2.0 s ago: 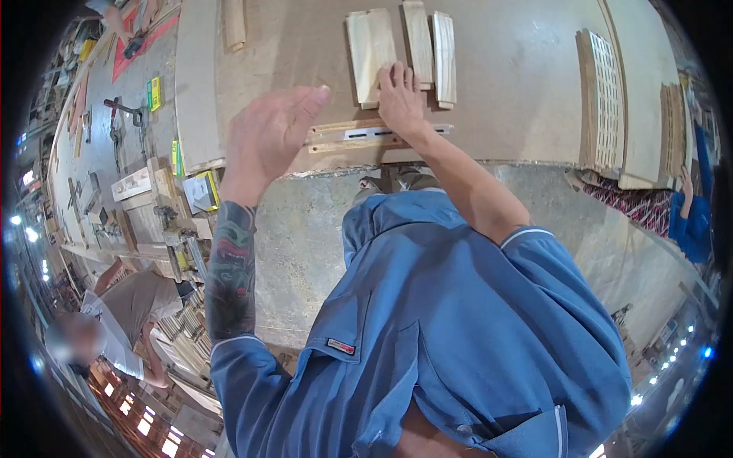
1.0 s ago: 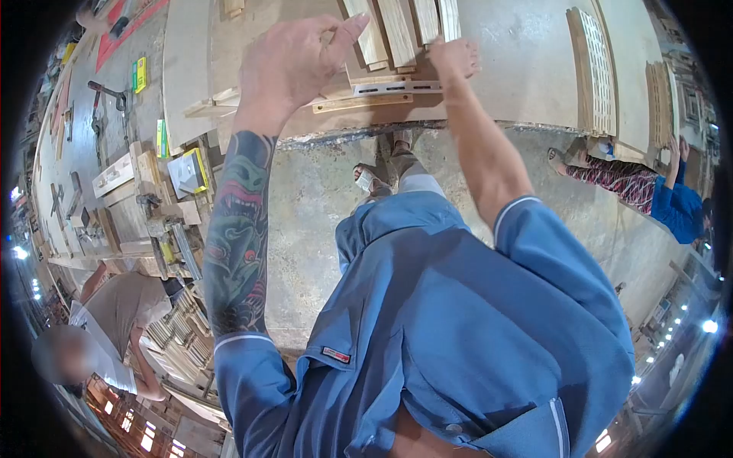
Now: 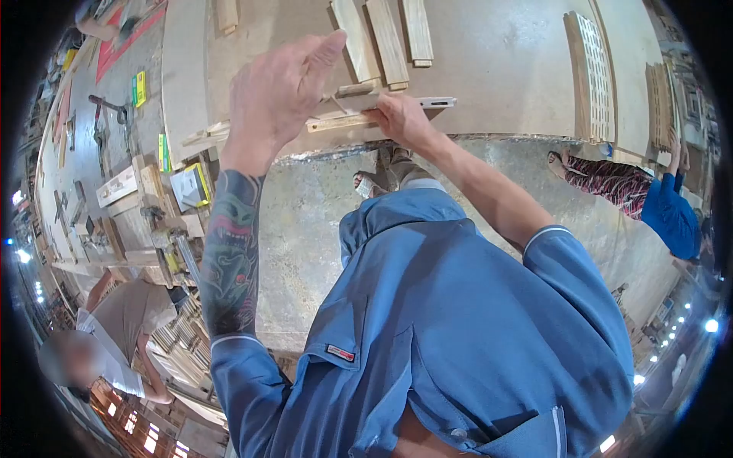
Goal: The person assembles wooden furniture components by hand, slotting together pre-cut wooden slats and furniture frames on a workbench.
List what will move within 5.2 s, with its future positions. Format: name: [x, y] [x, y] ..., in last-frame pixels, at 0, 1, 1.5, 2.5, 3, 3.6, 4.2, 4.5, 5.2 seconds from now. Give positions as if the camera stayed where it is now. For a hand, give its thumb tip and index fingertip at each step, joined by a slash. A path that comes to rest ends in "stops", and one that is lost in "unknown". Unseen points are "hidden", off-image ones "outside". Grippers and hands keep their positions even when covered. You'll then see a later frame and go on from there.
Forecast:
short pale wooden slat: [357, 94] hidden hidden hidden hidden hidden hidden hidden [350, 111]
short tan wooden slat: [417, 31] [428, 75] [388, 75] hidden hidden hidden hidden hidden [359, 81]
short pale wooden slat: [387, 44] [387, 44] [387, 44] [422, 14] [444, 66] [426, 98] [425, 90] [419, 88] [398, 75]
short light wooden slat: [355, 40] [355, 40] [355, 40] [355, 40] [355, 40] [355, 40] [445, 29] [481, 75] [441, 76]
left hand: [343, 42]/[327, 42] [375, 53]/[356, 50] [369, 41]/[348, 44] [428, 56]/[403, 55] [434, 54]/[406, 50] [431, 42]/[401, 48] [448, 65]/[406, 53] [457, 88]/[408, 51] [124, 150]/[120, 114]
right hand: [371, 114]/[361, 92] [388, 105]/[387, 98] [382, 110]/[385, 98] [406, 53]/[406, 48] [418, 96]/[414, 90] [417, 106]/[411, 97] [444, 47]/[444, 43] [449, 96]/[445, 87] [440, 107]/[436, 99]

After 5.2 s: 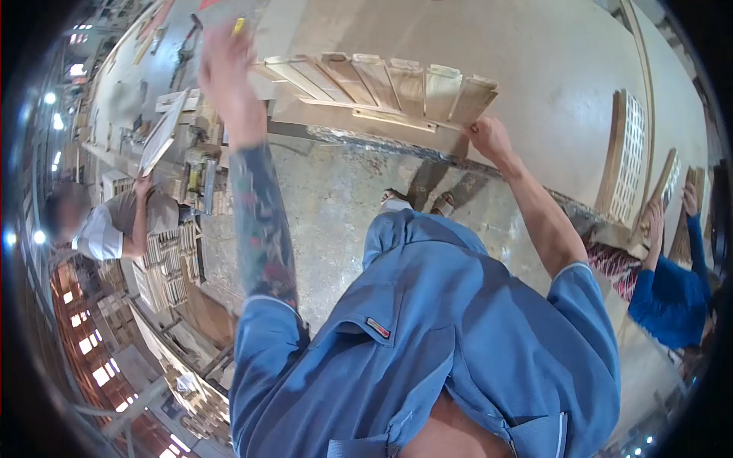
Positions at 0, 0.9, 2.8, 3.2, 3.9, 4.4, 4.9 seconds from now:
slotted wooden rail of slat panel: [384, 112] outside hidden hidden hidden hidden hidden
short pale wooden slat: [376, 82] [319, 7] hidden hidden hidden hidden hidden
short tan wooden slat: [408, 88] [346, 11] hidden hidden hidden hidden hidden
short pale wooden slat: [441, 94] [366, 8] hidden hidden hidden hidden hidden
short light wooden slat: [473, 101] outside hidden hidden hidden hidden hidden
left hand: [223, 36]/[229, 19] [317, 26]/[332, 39] [462, 280]/[475, 282] [366, 382]/[370, 378] [326, 414]/[333, 415] [269, 430]/[282, 438] [274, 430]/[283, 437]
right hand: [469, 133]/[467, 126] [447, 99]/[459, 84] [309, 251]/[310, 253] [290, 331]/[289, 327] [278, 362]/[279, 356] [230, 384]/[230, 380] [234, 394]/[235, 392]

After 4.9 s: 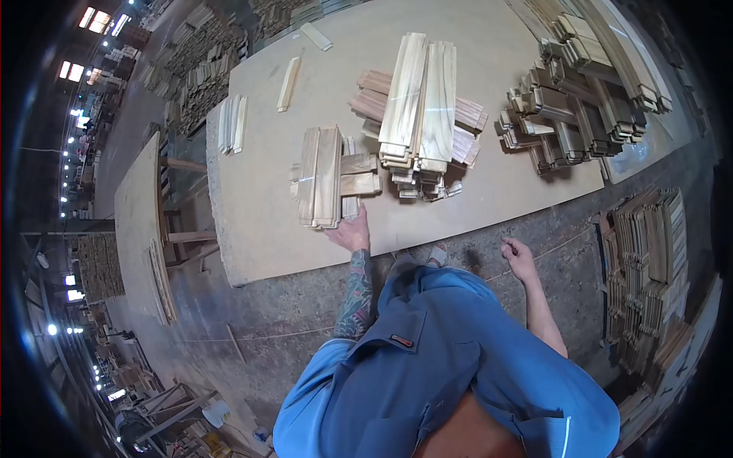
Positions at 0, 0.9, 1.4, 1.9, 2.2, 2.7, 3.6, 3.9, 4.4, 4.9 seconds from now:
crisscross stack of wooden slats: [419, 124] [421, 131] [428, 137] [435, 146] [446, 191] [461, 390] outside outside outside outside
bundle of pale wooden slats: [403, 97] [406, 97] [411, 97] [425, 104] [458, 168] [470, 449] outside outside outside outside
bundle of tan wooden slats: [439, 105] [442, 110] [447, 112] [457, 149] [483, 209] [458, 441] outside outside outside outside
left hand: [361, 206]/[328, 209] [351, 120]/[364, 120] [371, 121]/[389, 126] unknown
right hand: [504, 247]/[504, 239] [472, 120]/[467, 118] [462, 105]/[456, 115] [478, 126]/[473, 139] [503, 197]/[491, 206] [475, 419]/[467, 405] outside outside outside outside

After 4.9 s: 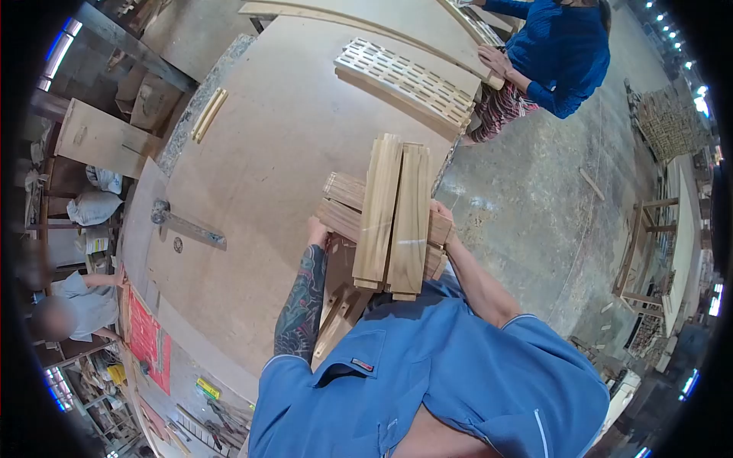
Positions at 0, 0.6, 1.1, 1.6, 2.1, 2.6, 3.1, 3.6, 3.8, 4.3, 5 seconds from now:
crisscross stack of wooden slats: [389, 220] [406, 233] [401, 217] [307, 160] [272, 136] [257, 144] stops
bundle of pale wooden slats: [378, 210] [398, 222] [392, 208] [293, 151] [256, 126] [224, 122] [204, 218] [240, 300] [236, 296] [244, 302] [244, 302]
bundle of tan wooden slats: [410, 220] [434, 231] [431, 212] [332, 150] [290, 123] [244, 111] [223, 189] [256, 264] [251, 273] [263, 258] [263, 258]
left hand: [329, 211]/[336, 213] [352, 254]/[347, 223] [343, 232]/[336, 207] [282, 194]/[273, 176] [250, 182]/[241, 168] [217, 145]/[219, 149] [215, 248]/[226, 237] [255, 309]/[246, 316] [259, 306]/[249, 309] [245, 327]/[239, 333] [257, 329]/[251, 328]
right hand: [426, 199]/[420, 205] [433, 225]/[431, 202] [415, 207]/[405, 187] [347, 163]/[331, 144] [303, 145]/[296, 123] [237, 136]/[259, 137] [229, 225]/[235, 200] [266, 290]/[271, 272] [262, 296]/[265, 279] [278, 273]/[287, 253] [420, 149]/[436, 134]

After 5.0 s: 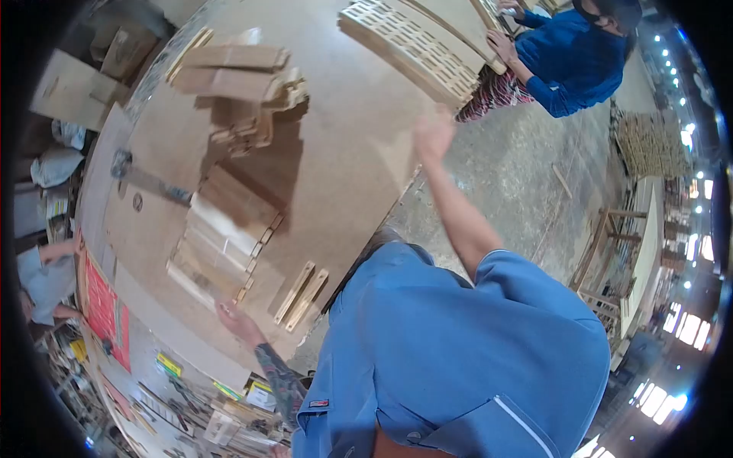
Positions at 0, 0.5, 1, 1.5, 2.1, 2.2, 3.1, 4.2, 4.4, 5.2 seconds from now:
long slotted wooden rail: hidden [383, 84] [245, 313] [150, 318] [289, 315] stops
long slotted wooden rail: hidden [374, 86] [234, 324] [167, 308] [167, 308] [167, 308] [167, 308] hidden hidden hidden
short greyish wooden slat: hidden hidden [201, 281] [201, 281] [201, 281] [201, 281] [229, 318] [260, 394] [253, 415] hidden
short whitish wooden slat: [190, 286] [190, 286] [190, 286] [190, 286] [190, 286] [190, 286] [190, 286] [190, 286] [190, 286] [239, 320]
left hand: [224, 301]/[216, 299] [388, 120]/[356, 118] [280, 346]/[263, 341] [174, 332]/[171, 338] [293, 325]/[283, 315] [291, 324]/[280, 313] [196, 302]/[193, 297] [245, 404]/[242, 402] [246, 409]/[238, 406] [201, 423]/[192, 400]
right hand: [420, 116]/[439, 104] [398, 169]/[411, 156] [370, 241]/[370, 231] [290, 327]/[282, 314] [314, 292]/[292, 287] [313, 291]/[289, 286] [248, 310]/[240, 294] [266, 373]/[253, 374] [255, 356]/[239, 352] [255, 352]/[250, 345]

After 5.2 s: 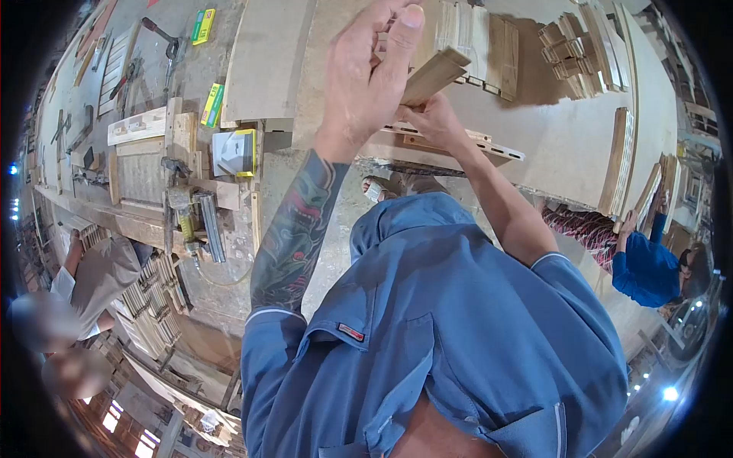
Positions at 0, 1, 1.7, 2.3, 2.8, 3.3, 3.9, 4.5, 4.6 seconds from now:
short whitish wooden slat: [433, 77] hidden hidden hidden hidden hidden hidden [412, 120] [412, 120]
short golden wooden slat: hidden [382, 47] [425, 117] hidden hidden hidden hidden hidden hidden
short cream wooden slat: hidden [444, 41] [444, 41] [411, 33] [447, 54] [467, 117] hidden hidden hidden
short pale wooden slat: hidden [461, 43] [461, 43] [461, 43] [461, 43] [461, 43] [479, 38] [516, 100] [512, 120]
left hand: [425, 4]/outside [467, 86]/[441, 69] [458, 66]/[439, 60] [486, 82]/[456, 65] [492, 92]/[454, 73] [489, 84]/[454, 72] [539, 104]/[515, 80] [538, 111]/[505, 97] [539, 111]/[505, 97]
right hand: [395, 106]/[390, 97] [398, 69]/[404, 48] [418, 131]/[417, 121] [401, 79]/[395, 55] [453, 95]/[450, 96] [461, 141]/[461, 131] [474, 74]/[483, 55] [498, 129]/[497, 118] [491, 140]/[489, 127]

